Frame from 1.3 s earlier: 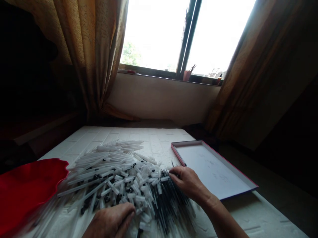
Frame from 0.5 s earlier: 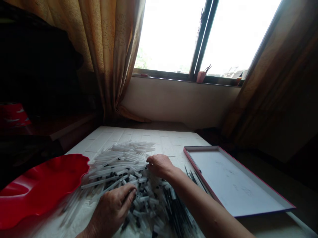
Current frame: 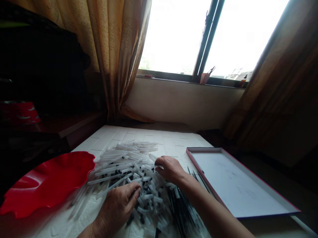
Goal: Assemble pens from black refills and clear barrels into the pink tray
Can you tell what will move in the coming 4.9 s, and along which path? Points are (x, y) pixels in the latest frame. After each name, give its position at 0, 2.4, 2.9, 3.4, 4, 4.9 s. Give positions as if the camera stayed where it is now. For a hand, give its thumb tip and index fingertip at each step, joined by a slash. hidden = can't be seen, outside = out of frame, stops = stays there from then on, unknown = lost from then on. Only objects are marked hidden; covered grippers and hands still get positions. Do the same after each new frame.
clear pen barrel: hidden hidden hidden (160, 215) (145, 192) (147, 198)

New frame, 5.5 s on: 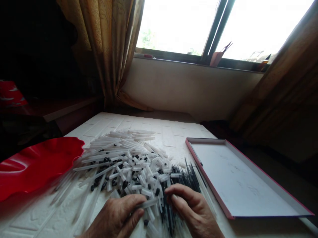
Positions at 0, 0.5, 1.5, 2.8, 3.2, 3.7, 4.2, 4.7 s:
clear pen barrel: (143, 206) (142, 203) (143, 201) (146, 206) (147, 209) (146, 205) (148, 209) (146, 207)
small black pen end plug: hidden hidden (163, 195) (160, 203) stops
left hand: (141, 210)/(149, 207) (139, 207)/(140, 214) (140, 207)/(145, 207) (143, 209)/(148, 207) (144, 214)/(148, 211) stops
right hand: (171, 194)/(165, 194) (169, 191)/(162, 191) (167, 197)/(160, 197) (161, 201)/(160, 203) (162, 200)/(166, 216) (166, 203)/(163, 206) (164, 200)/(168, 217) (163, 204)/(162, 207)

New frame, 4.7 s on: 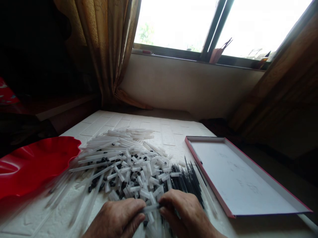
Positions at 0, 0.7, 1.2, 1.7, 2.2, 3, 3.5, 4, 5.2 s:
clear pen barrel: (146, 209) (145, 208) (147, 211) (146, 207) (146, 209) (154, 197) (141, 197) (131, 182) (141, 208)
small black pen end plug: (160, 206) (159, 205) (160, 205) (160, 206) (161, 206) (174, 192) hidden hidden hidden
left hand: (142, 215)/(146, 214) (141, 215)/(145, 215) (143, 218)/(146, 218) (141, 213)/(145, 214) (141, 214)/(147, 212) (136, 206)/(143, 205) (130, 194)/(139, 188) (129, 192)/(133, 191) (142, 216)/(156, 206)
right hand: (163, 206)/(162, 209) (164, 205)/(162, 210) (163, 203)/(165, 216) (164, 204)/(160, 208) (160, 208)/(156, 205) (175, 192)/(171, 194) (165, 213)/(163, 217) (165, 200)/(161, 205) (161, 214)/(157, 210)

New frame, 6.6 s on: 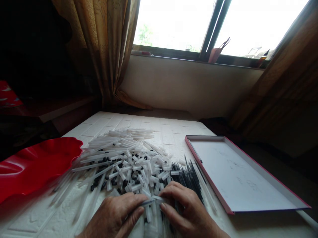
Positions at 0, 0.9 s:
clear pen barrel: (142, 204) (147, 210)
clear pen cap: (158, 198) (154, 208)
left hand: (142, 210)/(152, 202) (145, 217)/(144, 218)
right hand: (164, 205)/(160, 207) (156, 211)/(152, 220)

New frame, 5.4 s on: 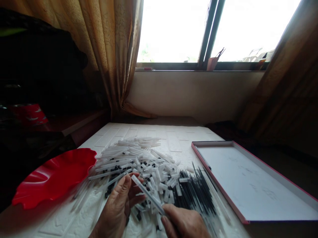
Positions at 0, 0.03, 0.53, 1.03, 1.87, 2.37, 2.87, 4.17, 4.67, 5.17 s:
clear pen barrel: (152, 198) (152, 198) (152, 199) (153, 199) (155, 200) (152, 207) (153, 208) (212, 153) (204, 156) (205, 158)
clear pen cap: (136, 180) (136, 181) (139, 186) (140, 187) (139, 190) (142, 198) (143, 199) (203, 146) (199, 148) (199, 149)
left hand: (132, 178)/(136, 176) (132, 178)/(136, 177) (136, 178)/(139, 182) (137, 181)/(139, 184) (138, 180)/(132, 197) (143, 186)/(135, 204) (144, 188)/(137, 206) unknown
right hand: (165, 216)/(161, 218) (165, 216)/(161, 218) (167, 211)/(161, 202) (166, 215)/(161, 216) (168, 212)/(163, 215) unknown

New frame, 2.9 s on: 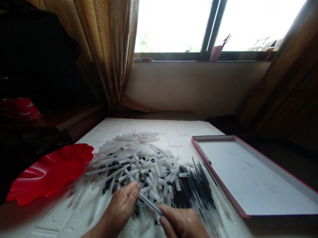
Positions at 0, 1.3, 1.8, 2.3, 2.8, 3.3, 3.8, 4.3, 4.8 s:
clear pen barrel: (151, 204) (212, 147) (204, 151) stops
clear pen cap: (141, 195) (203, 141) (199, 143) stops

